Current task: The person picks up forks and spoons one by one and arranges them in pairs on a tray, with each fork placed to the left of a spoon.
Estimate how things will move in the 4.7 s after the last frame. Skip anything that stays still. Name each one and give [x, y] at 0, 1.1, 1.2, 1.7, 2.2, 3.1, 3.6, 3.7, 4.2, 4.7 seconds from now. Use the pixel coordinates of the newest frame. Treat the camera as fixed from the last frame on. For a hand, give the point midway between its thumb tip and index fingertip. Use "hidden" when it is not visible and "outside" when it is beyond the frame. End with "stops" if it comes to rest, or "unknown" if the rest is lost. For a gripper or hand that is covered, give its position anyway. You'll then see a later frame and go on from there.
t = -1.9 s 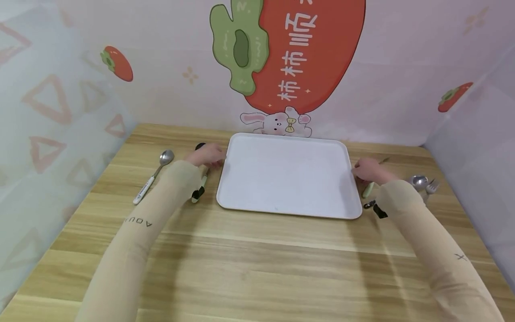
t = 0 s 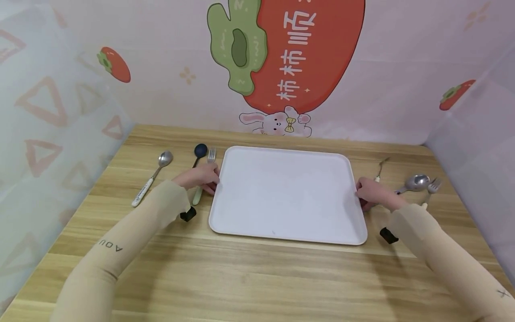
white rectangular tray: [287, 193] [285, 212] [285, 212] [285, 215] [285, 216] [285, 221] stops
left hand: [215, 180] [208, 195] [207, 196] [206, 200] [206, 202] [203, 207] [202, 211] [203, 210] [209, 189] [206, 178]
right hand: [353, 195] [358, 213] [358, 214] [357, 216] [357, 217] [357, 223] stops

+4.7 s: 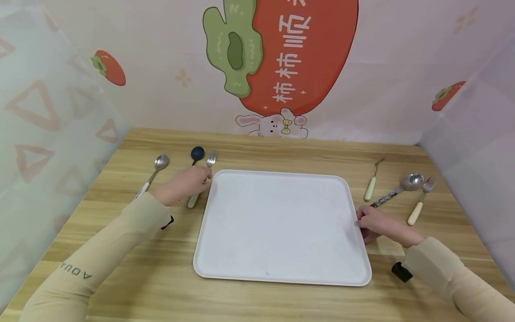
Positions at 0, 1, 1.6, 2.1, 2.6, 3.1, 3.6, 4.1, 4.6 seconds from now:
green-handled fork: [203, 179] [203, 179] [202, 189] [212, 203] [221, 212] stops
left hand: [203, 181] [193, 186] [194, 200] [207, 212] [215, 221] [216, 223] [214, 221] [213, 208] [206, 190]

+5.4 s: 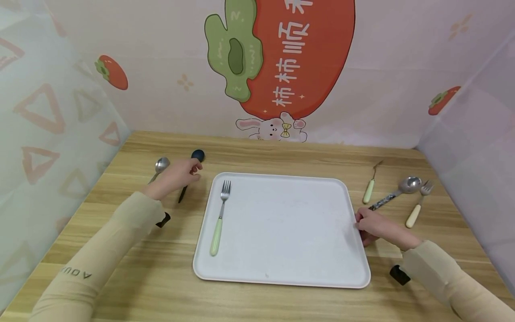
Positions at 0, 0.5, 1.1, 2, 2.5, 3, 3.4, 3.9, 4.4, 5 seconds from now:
dark blue spoon: [190, 175] [190, 175] [190, 175] [191, 175] [191, 175] [191, 176] [195, 180] [200, 184] [207, 188] [213, 194]
left hand: [195, 173] [191, 170] [187, 171] [182, 180] [182, 181] [182, 183] [186, 185] [192, 190] [197, 193] [203, 198]

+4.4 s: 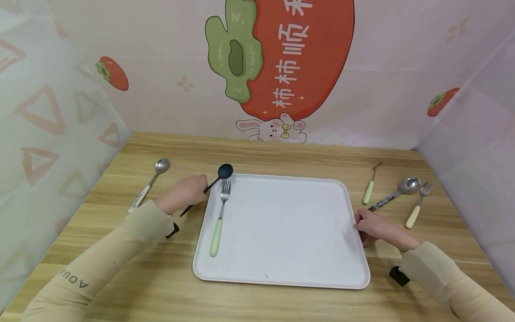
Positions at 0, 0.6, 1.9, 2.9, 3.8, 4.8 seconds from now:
dark blue spoon: [207, 189] [214, 195] [227, 211] [233, 215] [236, 218] [236, 218]
left hand: [197, 194] [203, 199] [220, 215] [227, 217] [229, 215] [231, 214]

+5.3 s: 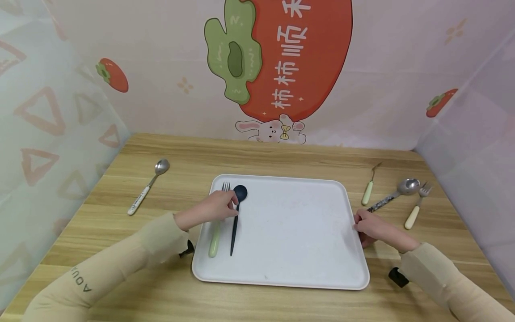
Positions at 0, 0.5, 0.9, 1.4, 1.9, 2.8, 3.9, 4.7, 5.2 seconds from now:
left hand: [232, 210] [221, 201] [214, 196] [207, 193] stops
right hand: [353, 228] [353, 228] [353, 228] [353, 229] [353, 229] [361, 208] [373, 181] [369, 187] [368, 188]

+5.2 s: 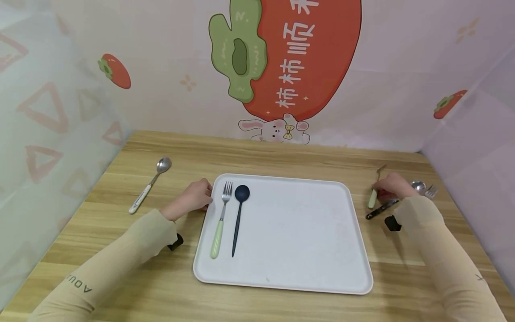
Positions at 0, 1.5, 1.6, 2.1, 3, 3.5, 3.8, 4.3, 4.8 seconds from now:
green-handled fork: [377, 186] [360, 192] [359, 193] [349, 199] [325, 211] [314, 218] [306, 222] [296, 225] [285, 227]
right hand: [373, 190] [358, 196] [357, 197] [348, 204] [325, 217] [312, 223] [304, 227] [294, 231] [283, 233]

